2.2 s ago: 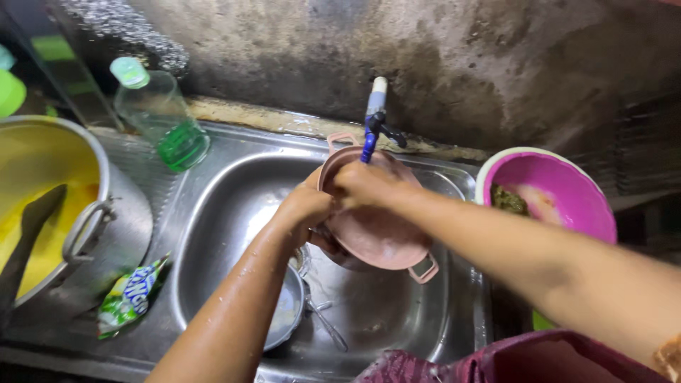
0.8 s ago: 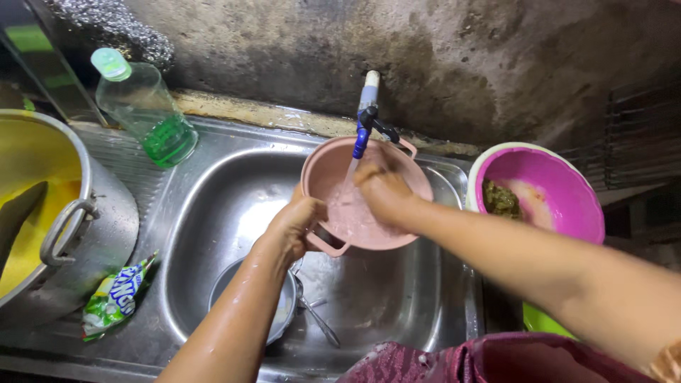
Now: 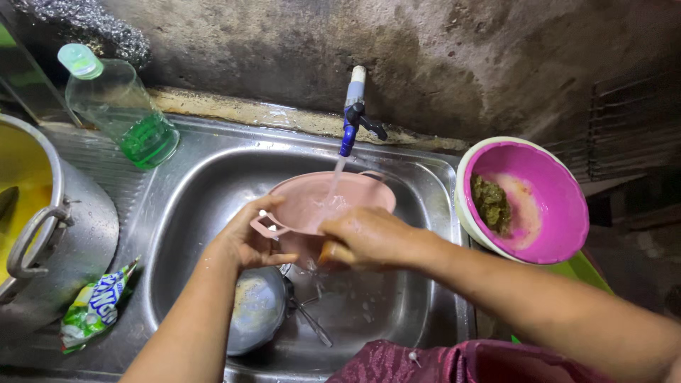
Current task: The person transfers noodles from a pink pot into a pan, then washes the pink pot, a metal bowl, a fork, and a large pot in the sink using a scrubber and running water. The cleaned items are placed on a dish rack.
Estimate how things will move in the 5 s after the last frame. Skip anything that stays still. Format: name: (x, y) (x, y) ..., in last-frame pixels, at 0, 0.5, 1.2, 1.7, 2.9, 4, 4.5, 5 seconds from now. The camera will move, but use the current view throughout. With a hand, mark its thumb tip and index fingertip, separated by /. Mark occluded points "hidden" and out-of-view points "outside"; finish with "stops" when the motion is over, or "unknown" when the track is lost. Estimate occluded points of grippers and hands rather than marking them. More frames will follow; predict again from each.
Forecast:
pink pot with two handles: (331, 213) (345, 184) (303, 219) (351, 213) (322, 233) (535, 315) (540, 327) (543, 336)
lime green plastic colander: (580, 272) (580, 272) (580, 272) (580, 272) (580, 272) (567, 310) (581, 313) (591, 309)
bright green plastic dish: (525, 347) (525, 347) (525, 347) (525, 347) (525, 347) (525, 347) (522, 350) (559, 352)
left hand: (277, 198)/(292, 216) (382, 210)/(377, 179) (250, 180)/(278, 186) (314, 199)/(332, 203) (374, 314)/(330, 250) (460, 282)/(462, 279) (464, 292)/(471, 290) (462, 303)/(470, 301)
right hand: (327, 250)/(335, 242) (386, 173)/(370, 172) (335, 163)/(332, 176) (365, 162)/(373, 153) (384, 218)/(369, 209) (579, 311)/(577, 311) (545, 347)/(536, 342) (581, 351)/(567, 341)

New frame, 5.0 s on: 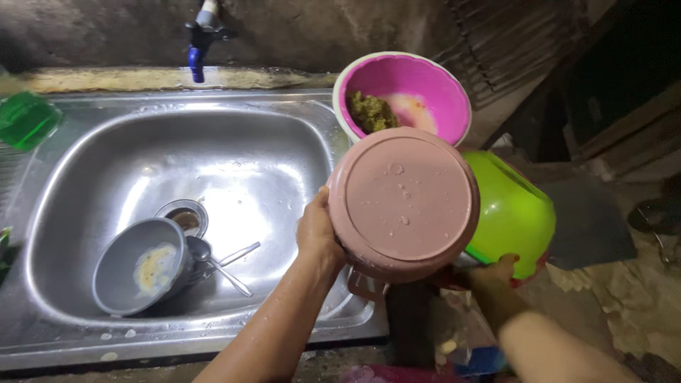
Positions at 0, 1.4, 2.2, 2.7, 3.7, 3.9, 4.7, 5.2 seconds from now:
pink pot with two handles: (403, 206) (477, 252) hidden hidden hidden hidden hidden hidden
small gray bowl: (143, 267) (143, 267) (143, 267) (143, 267) (139, 214) (176, 136) (227, 116) (211, 124)
lime green plastic colander: (507, 216) (532, 174) (485, 211) (452, 220) stops
bright green plastic dish: (479, 257) (511, 192) (456, 262) (421, 249) hidden hidden hidden hidden
black faucet handle: (218, 34) (218, 34) (218, 34) (218, 34) (228, 43) (224, 41) (228, 59) (228, 59)
left hand: (324, 190)/(340, 192) (476, 256)/(466, 244) (454, 191)/(462, 204) (350, 175)/(350, 172) (150, 232)/(151, 236) (179, 167)/(188, 171) (212, 135)/(211, 144) (209, 142)/(215, 150)
right hand: (500, 253)/(489, 249) (573, 232)/(557, 218) (490, 253)/(474, 243) (443, 188)/(444, 180) (239, 52)/(243, 19) (242, 46)/(244, 39) (237, 153)/(239, 144) (235, 105)/(236, 102)

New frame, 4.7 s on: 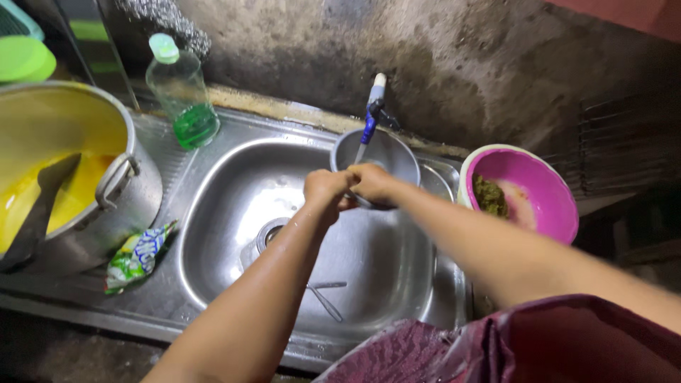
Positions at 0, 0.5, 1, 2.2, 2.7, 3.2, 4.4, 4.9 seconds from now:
small gray bowl: (376, 167) (360, 171) (364, 167) (371, 182) (317, 167) (372, 183) (373, 163) (375, 178)
left hand: (353, 178)/(346, 184) (339, 179)/(339, 185) (339, 176)/(340, 182) (327, 156)/(338, 167) (278, 150)/(284, 156) (344, 154)/(342, 157) (346, 187)/(350, 189) (349, 162)/(350, 167)
right hand: (353, 189)/(353, 180) (375, 153)/(376, 152) (396, 126)/(407, 125) (403, 185)/(387, 181) (353, 152)/(348, 158) (399, 171)/(385, 174) (369, 194)/(358, 186) (365, 184)/(366, 178)

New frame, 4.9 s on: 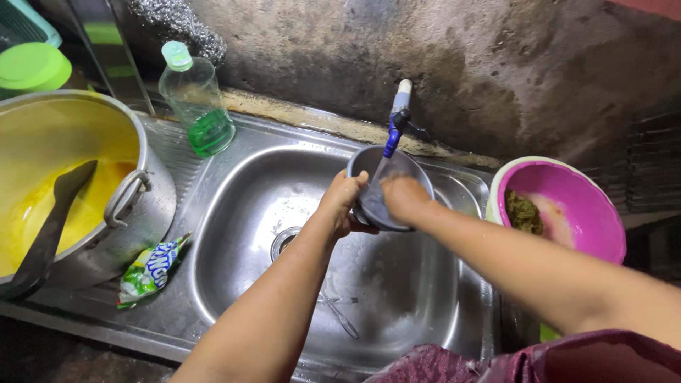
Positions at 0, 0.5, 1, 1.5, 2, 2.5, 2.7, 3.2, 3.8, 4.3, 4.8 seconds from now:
small gray bowl: (389, 188) (386, 189) (379, 201) (363, 214) (361, 190) (361, 196) (361, 220) (329, 241) (178, 221) outside outside
left hand: (362, 174)/(363, 177) (359, 162)/(367, 175) (364, 201)/(363, 205) (324, 178)/(339, 189) (308, 171)/(316, 174) (308, 205)/(317, 203) (306, 244)/(314, 238) (281, 297)/(292, 286) (63, 278)/(79, 270) outside outside
right hand: (379, 193)/(380, 186) (363, 199)/(356, 195) (386, 264)/(388, 244) (393, 186)/(385, 188) (410, 127)/(411, 114) (404, 188)/(395, 199) (401, 216)/(391, 219) (385, 224)/(370, 227) (268, 235)/(261, 239) outside outside

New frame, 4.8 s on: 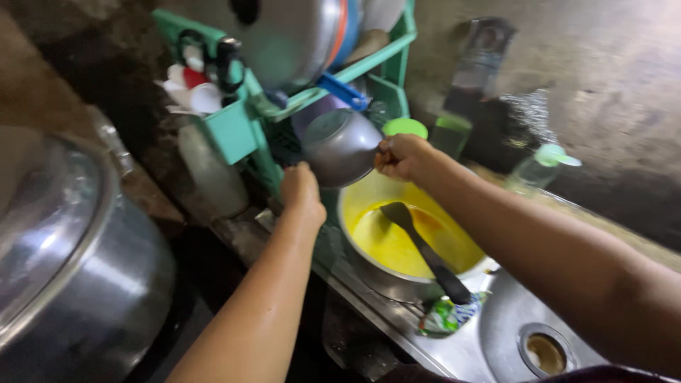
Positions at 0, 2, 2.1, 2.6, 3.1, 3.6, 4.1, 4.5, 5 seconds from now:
small gray bowl: (340, 147) (325, 128) stops
large metal lid with black knob: (271, 30) hidden (393, 27) outside outside outside outside outside outside
left hand: (301, 163)/(307, 162) (340, 98)/(345, 96) (346, 95)/(360, 98) (524, 139)/(560, 147) outside outside outside outside outside

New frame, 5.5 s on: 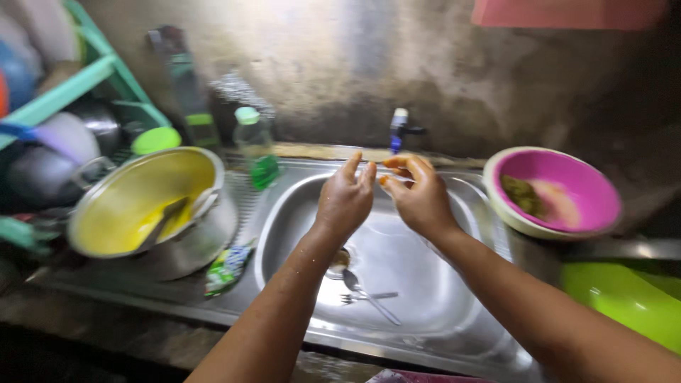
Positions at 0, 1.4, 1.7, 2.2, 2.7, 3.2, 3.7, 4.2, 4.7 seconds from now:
blue plastic plate: (16, 80) (16, 80) (22, 72) (31, 61) (112, 50) (310, 81) (630, 162) outside (623, 377)
orange plastic plate: (2, 96) outside outside outside outside hidden hidden hidden hidden
left hand: (372, 168)/(357, 156) outside outside outside (48, 67)/(41, 63) (240, 88)/(251, 89) (462, 159)/(463, 155) (556, 237)/(549, 237) (556, 262)/(550, 262)
right hand: (385, 180)/(390, 165) (64, 67)/(93, 73) outside (72, 25)/(70, 27) (179, 46)/(165, 38) (361, 80)/(358, 80) outside outside (634, 360)/(628, 361)

